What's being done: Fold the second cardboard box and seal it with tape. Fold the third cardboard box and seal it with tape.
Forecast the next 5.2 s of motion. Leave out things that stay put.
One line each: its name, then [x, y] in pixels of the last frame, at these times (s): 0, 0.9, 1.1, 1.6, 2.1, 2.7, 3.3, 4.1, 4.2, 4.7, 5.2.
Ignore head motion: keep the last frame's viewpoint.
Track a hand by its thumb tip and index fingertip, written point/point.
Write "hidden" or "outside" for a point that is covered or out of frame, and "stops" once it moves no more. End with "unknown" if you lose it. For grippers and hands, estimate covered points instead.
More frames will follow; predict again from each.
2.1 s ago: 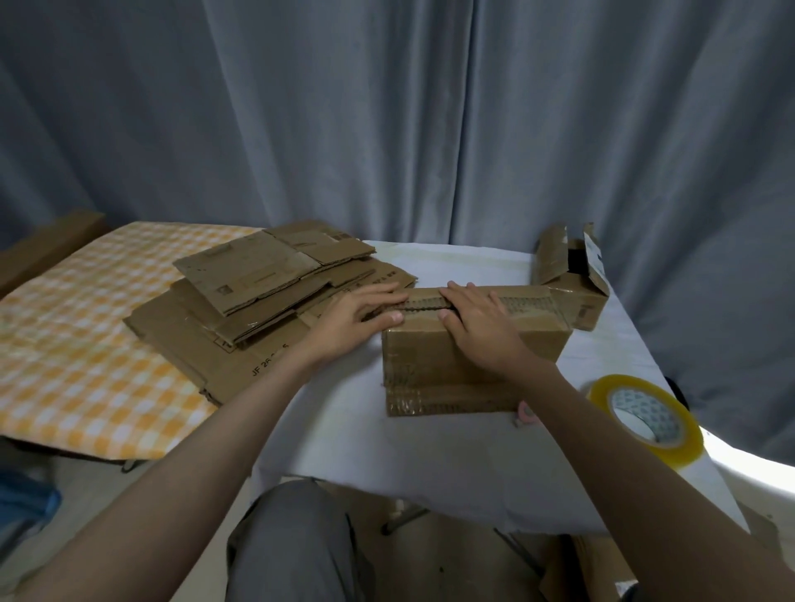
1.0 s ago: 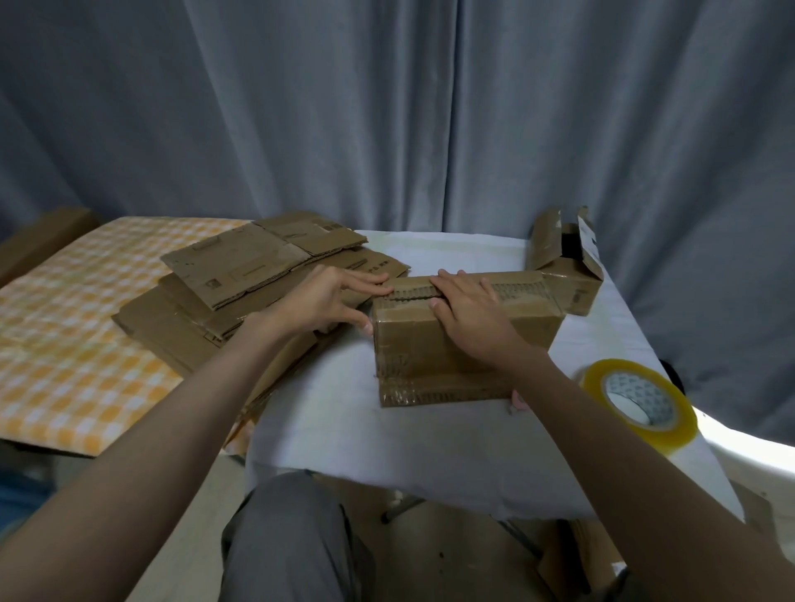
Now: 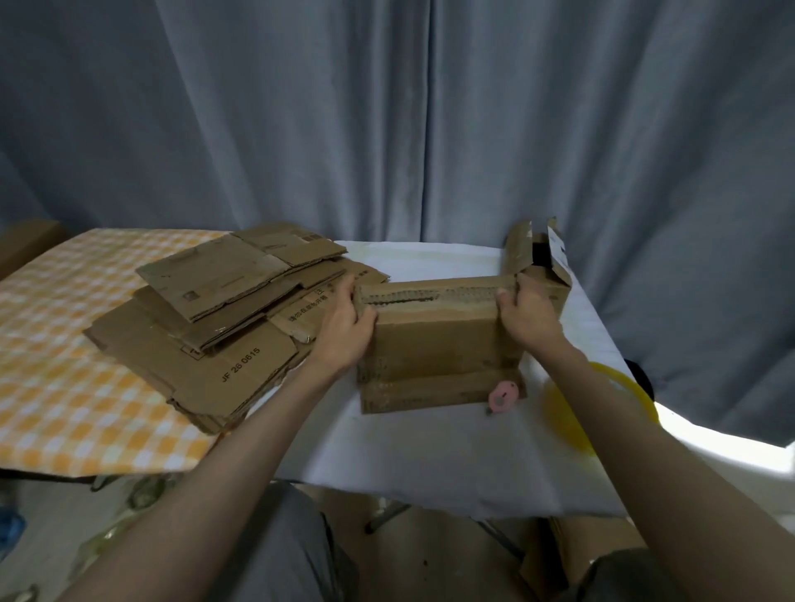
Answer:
narrow cardboard box with white shipping label: [437, 344] [438, 272] [429, 314] [429, 307] [428, 314] [428, 333] [436, 333] [471, 257] [474, 253] [478, 242] [467, 235]
left hand: [372, 301]/[356, 273] [347, 253]/[342, 256] [347, 293]/[337, 295] [343, 308]/[346, 286] [332, 311]/[347, 317] [381, 318]/[362, 291] [433, 379]/[429, 328] [468, 268]/[468, 242] [470, 266]/[470, 238] [401, 257]/[389, 233] [220, 301]/[197, 284]
right hand: [500, 287]/[509, 281] [523, 286]/[532, 266] [514, 301]/[513, 303] [515, 312]/[526, 269] [511, 322]/[507, 305] [477, 285]/[486, 295] [460, 297]/[462, 292] [484, 271]/[486, 252] [482, 270]/[488, 246] [453, 242]/[458, 215] [280, 299]/[284, 288]

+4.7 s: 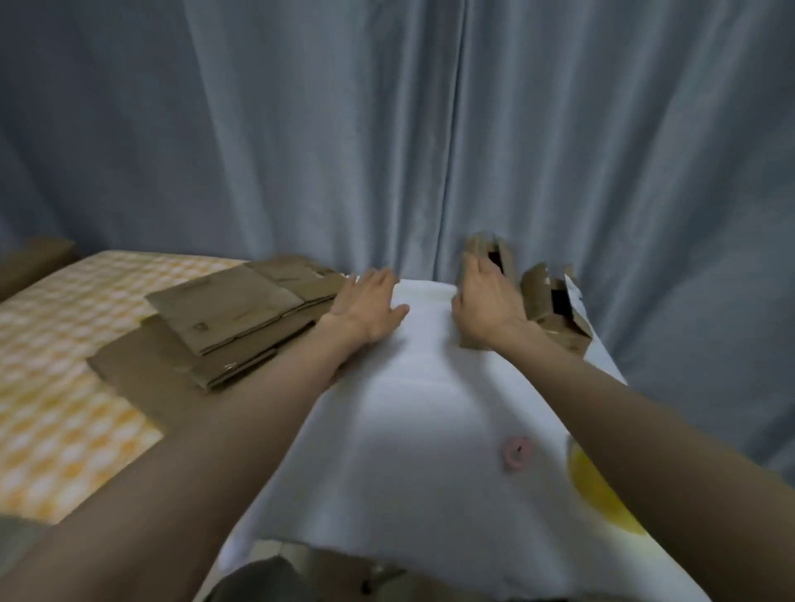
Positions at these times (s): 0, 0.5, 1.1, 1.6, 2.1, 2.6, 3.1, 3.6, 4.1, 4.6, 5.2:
wider cardboard box with black printing: [242, 298] [238, 298] [233, 294] [244, 290] [317, 274] [425, 390] [429, 380] [430, 385] stops
left hand: [408, 302]/[396, 276] [215, 340]/[192, 320] [206, 336]/[184, 338] [206, 281]/[200, 294] [223, 222]/[214, 267] [318, 327]/[332, 366] [340, 313]/[345, 268] [371, 323]/[370, 316] [416, 351]/[362, 255] [415, 349]/[408, 304] [345, 251]/[336, 262]
right hand: [464, 290]/[469, 262] [279, 341]/[284, 329] [257, 322]/[259, 300] [272, 301]/[303, 300] [417, 274]/[413, 275] [556, 383]/[547, 388] [544, 343]/[546, 351] [540, 357]/[552, 368] [542, 363]/[550, 376] [540, 340]/[537, 341] [459, 362]/[453, 338]

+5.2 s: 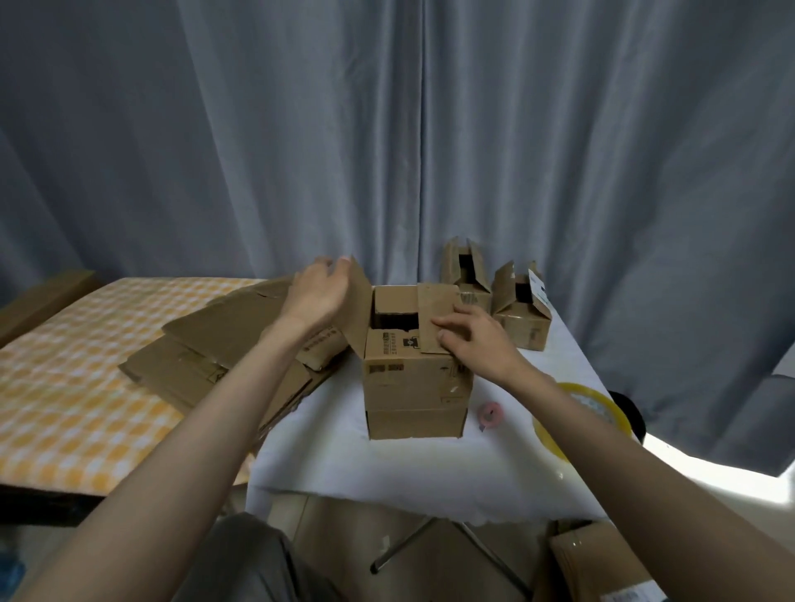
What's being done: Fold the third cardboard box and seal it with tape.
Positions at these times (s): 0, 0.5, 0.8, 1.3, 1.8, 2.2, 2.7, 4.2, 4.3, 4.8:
yellowish roll of packing tape: [581, 422] [581, 422] [581, 422] [581, 422] [581, 422] [581, 422] [572, 420] [539, 323] [547, 317] [512, 332]
left hand: [346, 251]/[339, 263] [405, 320]/[389, 299] [412, 320]/[398, 300] [404, 326]/[379, 304] [396, 340]/[375, 311] [395, 327]/[381, 296] [443, 367]/[420, 310] [539, 270]/[542, 264] [524, 244]/[529, 244] [400, 196]/[408, 200]
right hand: [439, 333]/[434, 316] [442, 335]/[451, 305] [446, 326]/[470, 303] [442, 338]/[456, 309] [438, 350]/[451, 317] [429, 335]/[439, 308] [577, 458]/[573, 432] [563, 345]/[552, 319] [562, 316]/[555, 309] [551, 285]/[528, 297]

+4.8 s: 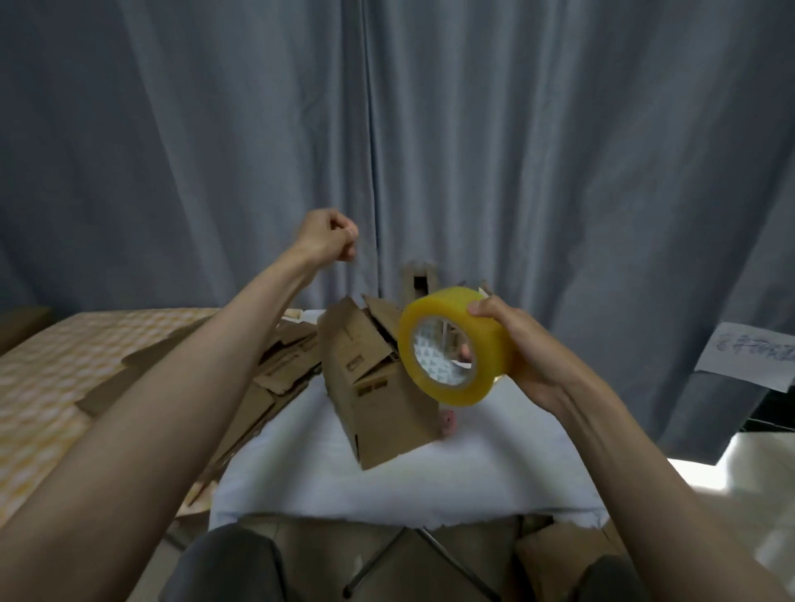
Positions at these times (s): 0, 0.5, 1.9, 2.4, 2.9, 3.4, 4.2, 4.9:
wider cardboard box with black printing: [379, 382] [379, 382] [370, 386] [384, 370] stops
yellowish roll of packing tape: [453, 346] [415, 317] [398, 324] [424, 300] [421, 300] [475, 311] [475, 361] [473, 368]
left hand: [345, 230]/[352, 234] [334, 263]/[342, 258] [352, 305]/[355, 311] [336, 323]/[334, 317] [403, 362]/[375, 318] [400, 364]/[373, 319] [423, 364]/[403, 313] [430, 366]/[409, 316]
right hand: [463, 305]/[448, 316] [408, 272]/[397, 297] [392, 343]/[412, 331] [434, 317]/[442, 305] [429, 317]/[445, 297] [499, 312]/[492, 280] [488, 366]/[486, 338] [476, 375]/[485, 399]

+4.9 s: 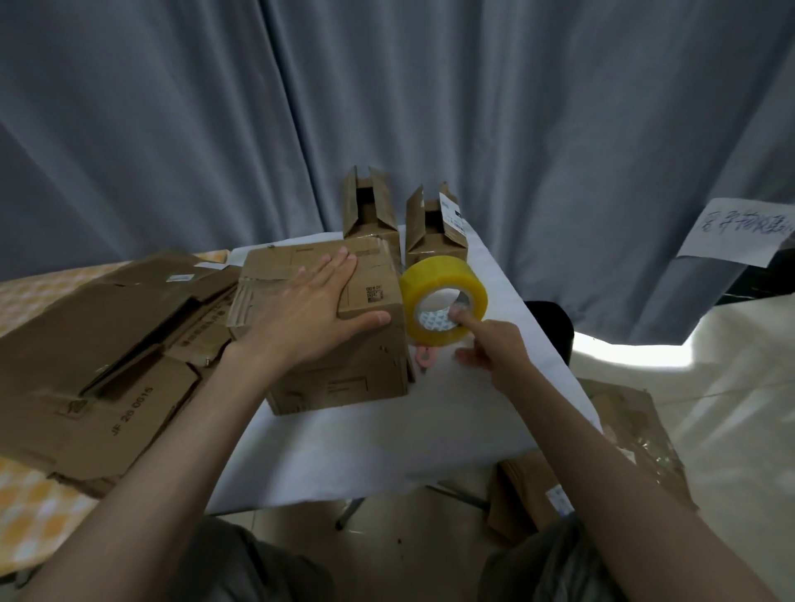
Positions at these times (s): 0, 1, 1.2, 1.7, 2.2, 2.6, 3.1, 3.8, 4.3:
yellowish roll of packing tape: [442, 302] [439, 296] [439, 296] [439, 296] [418, 294] [426, 288] [434, 290] [423, 290] [433, 291]
small pink box cutter: [426, 356] [464, 308] [472, 282] [438, 279] [419, 275] [449, 308] [470, 352] stops
left hand: [385, 313]/[352, 246] [397, 238]/[364, 256] [414, 218]/[367, 236] [419, 248]/[411, 249] [420, 261]/[417, 278] [417, 261]/[414, 276] [419, 262]/[413, 277] [418, 265]/[416, 282] [404, 225]/[397, 243]
right hand: [448, 308]/[461, 333] [452, 302]/[456, 302] [464, 275]/[463, 270] [433, 268]/[439, 271] [413, 267]/[419, 270] [434, 314]/[438, 306] [476, 286]/[484, 280] [396, 295]/[405, 287] [414, 293]/[423, 289]

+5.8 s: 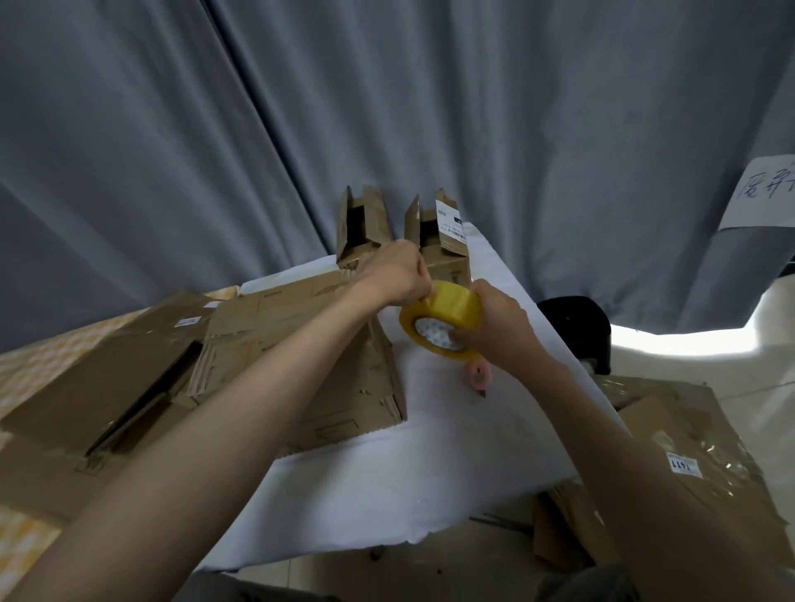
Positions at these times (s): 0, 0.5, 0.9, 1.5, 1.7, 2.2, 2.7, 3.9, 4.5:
wider cardboard box with black printing: [304, 360] [304, 360] [304, 360] [304, 360] [304, 360] [304, 360] [302, 362] [290, 355] [288, 356]
yellowish roll of packing tape: [443, 320] [437, 289] [468, 367] [414, 441] [405, 432] [403, 432] [389, 428] [386, 408] [386, 406]
left hand: [428, 280]/[426, 287] [391, 235]/[390, 238] [375, 231]/[372, 236] [339, 219]/[344, 222] [340, 227]/[345, 231] [351, 256]/[353, 257] [336, 247]/[342, 256] [377, 347]/[365, 276] [376, 384]/[367, 281]
right hand: [446, 334]/[463, 298] [426, 301]/[458, 262] [431, 356]/[464, 326] [379, 422]/[377, 423] [360, 396]/[357, 412] [360, 404]/[358, 409] [368, 386]/[368, 391] [367, 403]/[368, 386] [485, 377]/[469, 369]

